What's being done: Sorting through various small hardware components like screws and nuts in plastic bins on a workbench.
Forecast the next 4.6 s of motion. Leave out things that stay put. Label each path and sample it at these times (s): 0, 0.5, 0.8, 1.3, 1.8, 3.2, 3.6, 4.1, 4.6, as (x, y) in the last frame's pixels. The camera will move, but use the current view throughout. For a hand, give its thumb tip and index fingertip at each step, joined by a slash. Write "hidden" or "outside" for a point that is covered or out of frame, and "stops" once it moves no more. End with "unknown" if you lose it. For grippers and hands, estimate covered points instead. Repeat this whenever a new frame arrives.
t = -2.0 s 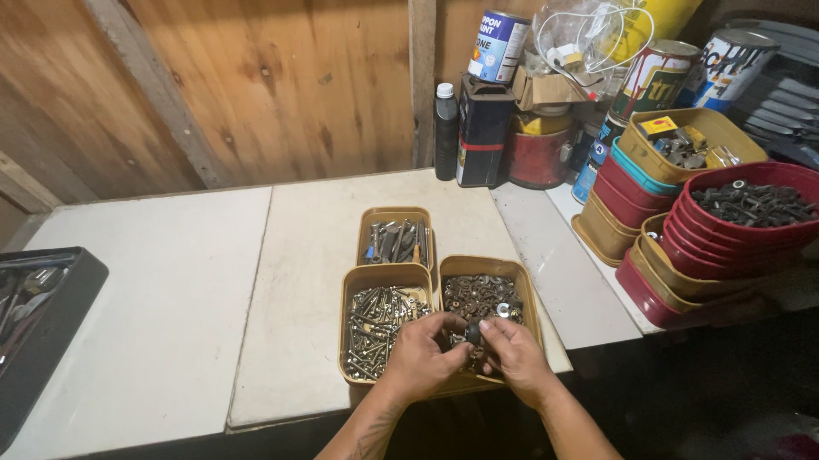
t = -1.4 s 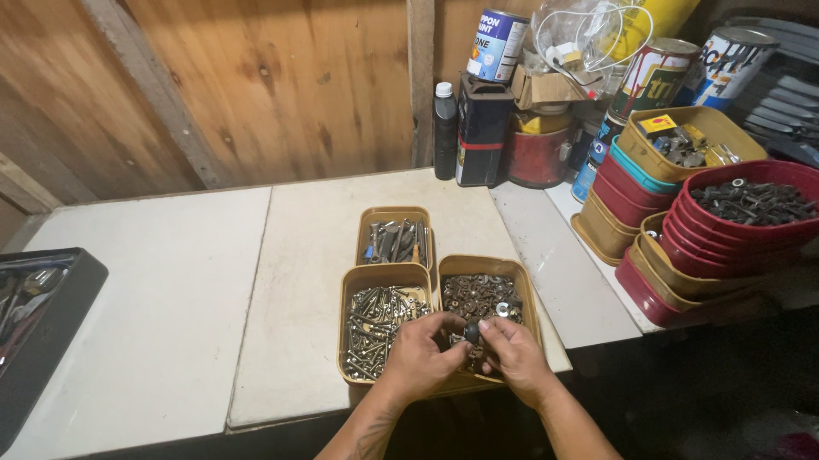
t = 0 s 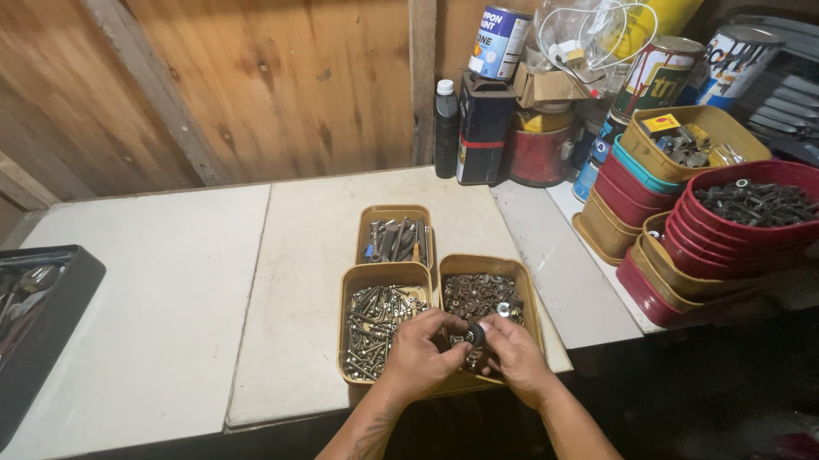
round black rubber bushing: (475, 335) (475, 333) (473, 329) (469, 329) (463, 335) (470, 340) (463, 342) (474, 338) (487, 313)
left hand: (467, 344)/(465, 333) (466, 341)/(466, 333) (464, 336)/(466, 329) (463, 333)/(463, 324) (461, 341)/(453, 338) (465, 345)/(460, 336) (465, 349)/(453, 345) (462, 347)/(451, 348) (473, 345)/(473, 333)
right hand: (480, 327)/(476, 337) (481, 327)/(474, 335) (481, 328)/(477, 336) (475, 335)/(471, 338) (469, 340)/(468, 343) (472, 336)/(473, 340) (469, 339)/(472, 338) (472, 333)/(468, 338) (498, 314)/(491, 317)

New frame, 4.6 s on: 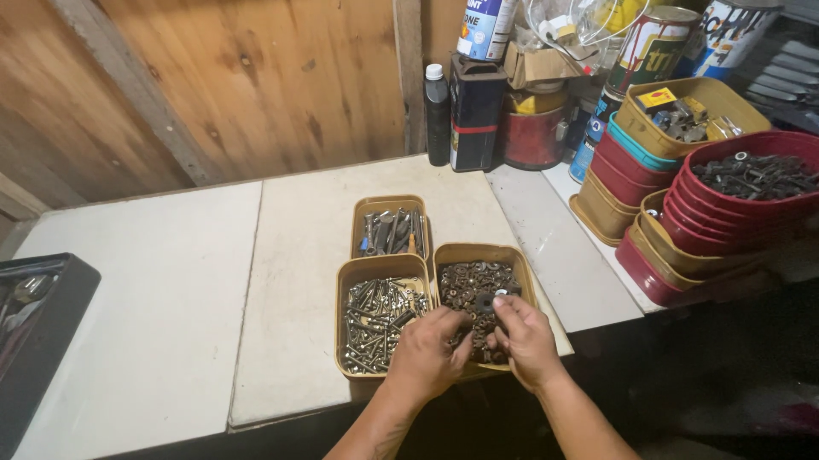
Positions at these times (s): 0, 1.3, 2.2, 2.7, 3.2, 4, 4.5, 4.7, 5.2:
round black rubber bushing: (485, 302) (469, 314) (484, 300) (490, 304) (486, 302) (490, 298) (483, 304) (485, 304) (510, 295)
left hand: (471, 335)/(471, 323) (475, 350)/(481, 336) (468, 339)/(470, 315) (389, 278)/(388, 294) (421, 303)/(413, 303) (448, 309)/(447, 297) (478, 335)/(478, 328) (497, 339)/(489, 325) (455, 295)/(450, 293)
right hand: (496, 302)/(490, 306) (478, 311)/(470, 311) (492, 302)/(490, 303) (498, 303)/(492, 307) (496, 301)/(491, 306) (502, 297)/(489, 299) (494, 300)/(478, 300) (498, 301)/(485, 301) (520, 294)/(504, 289)

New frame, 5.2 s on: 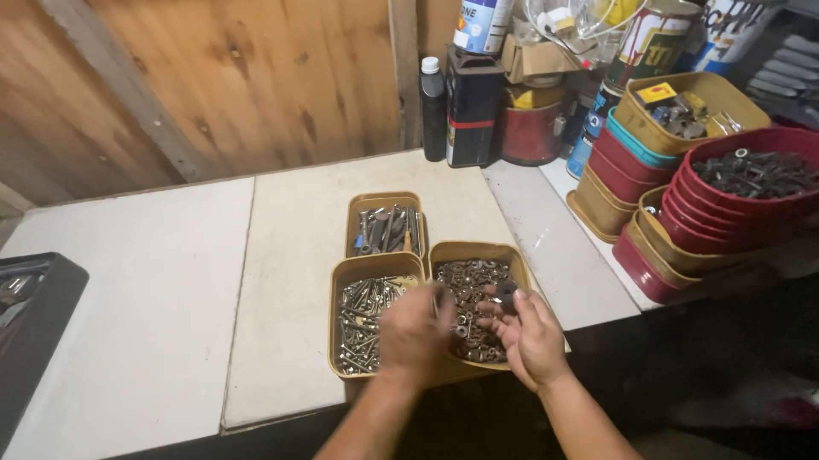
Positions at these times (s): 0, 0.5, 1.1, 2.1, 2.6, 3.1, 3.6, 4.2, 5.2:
round black rubber bushing: (507, 294) (500, 295) (486, 304) (465, 316) (469, 324) (469, 326) (469, 321) (449, 310) (403, 286)
left hand: (451, 294)/(446, 292) (404, 297)/(400, 289) (409, 306)/(408, 293) (452, 326)/(459, 313) (461, 333)/(461, 325) (464, 336)/(461, 322) (464, 334)/(464, 323) (451, 326)/(445, 310) (408, 296)/(398, 290)
right hand: (517, 293)/(501, 287) (508, 298)/(503, 295) (495, 305)/(491, 291) (473, 328)/(467, 306) (477, 327)/(469, 314) (474, 327)/(463, 315) (473, 328)/(463, 315) (485, 314)/(476, 301) (455, 330)/(457, 317)

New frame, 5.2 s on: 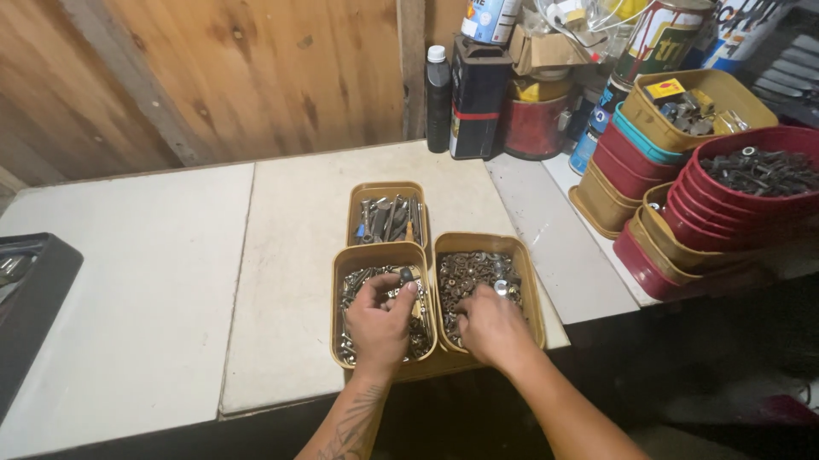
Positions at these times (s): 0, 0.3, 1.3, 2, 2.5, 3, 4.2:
round black rubber bushing: (406, 276) (406, 276) (446, 299) (470, 323) (468, 328) (462, 320) (469, 322)
left hand: (411, 286)/(401, 280) (413, 289)/(404, 282) (446, 315)/(445, 299) (472, 341)/(461, 333) (453, 324)/(448, 322) (456, 321)/(455, 302) (465, 331)/(458, 328)
right hand: (457, 321)/(459, 309) (468, 334)/(458, 320) (473, 306)/(469, 292) (466, 300)/(463, 291) (470, 302)/(474, 292) (463, 313)/(459, 302) (490, 304)/(460, 288)

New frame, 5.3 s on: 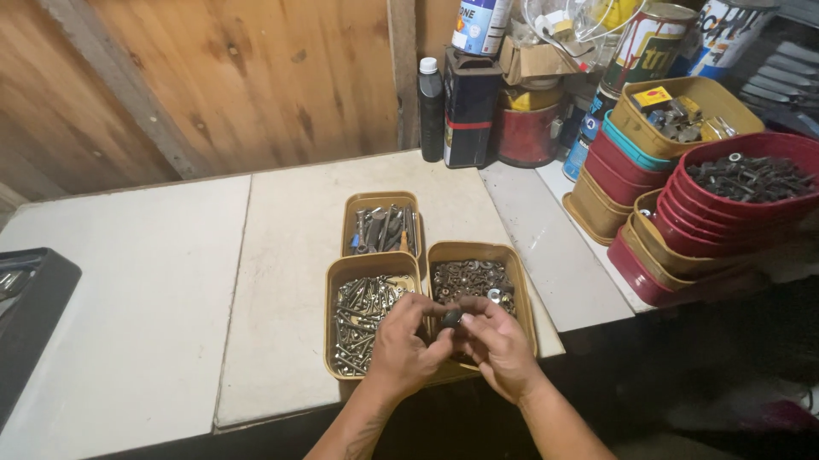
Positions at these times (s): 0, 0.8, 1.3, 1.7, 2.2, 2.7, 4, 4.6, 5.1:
round black rubber bushing: (452, 319) (479, 319) (477, 325) (468, 323) (461, 322) (466, 323) (463, 330) (460, 322) (462, 322)
left hand: (449, 331)/(442, 317) (423, 312)/(427, 310) (432, 316)/(434, 321) (448, 327)/(450, 320) (461, 336)/(452, 315) (466, 345)/(459, 301) (452, 337)/(458, 315) (453, 332)/(452, 318) (453, 334)/(450, 323)
right hand: (464, 320)/(461, 308) (490, 308)/(474, 321) (485, 311)/(476, 328) (477, 313)/(467, 323) (470, 314)/(463, 326) (473, 312)/(468, 328) (467, 316)/(464, 332) (471, 312)/(460, 325) (472, 311)/(464, 314)

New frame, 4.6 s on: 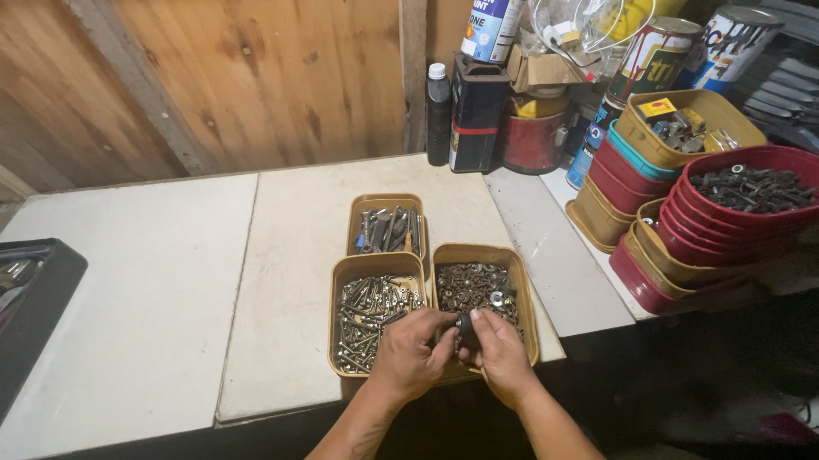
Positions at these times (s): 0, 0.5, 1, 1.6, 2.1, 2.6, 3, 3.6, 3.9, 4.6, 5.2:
left hand: (456, 333)/(456, 319) (456, 334)/(453, 324) (456, 330)/(452, 323) (219, 336)/(232, 364) (230, 349)/(247, 349) (251, 336)/(249, 344) (232, 347)/(239, 350) (420, 306)/(423, 310) (459, 330)/(457, 313) (447, 318)/(444, 317) (444, 317)/(443, 312)

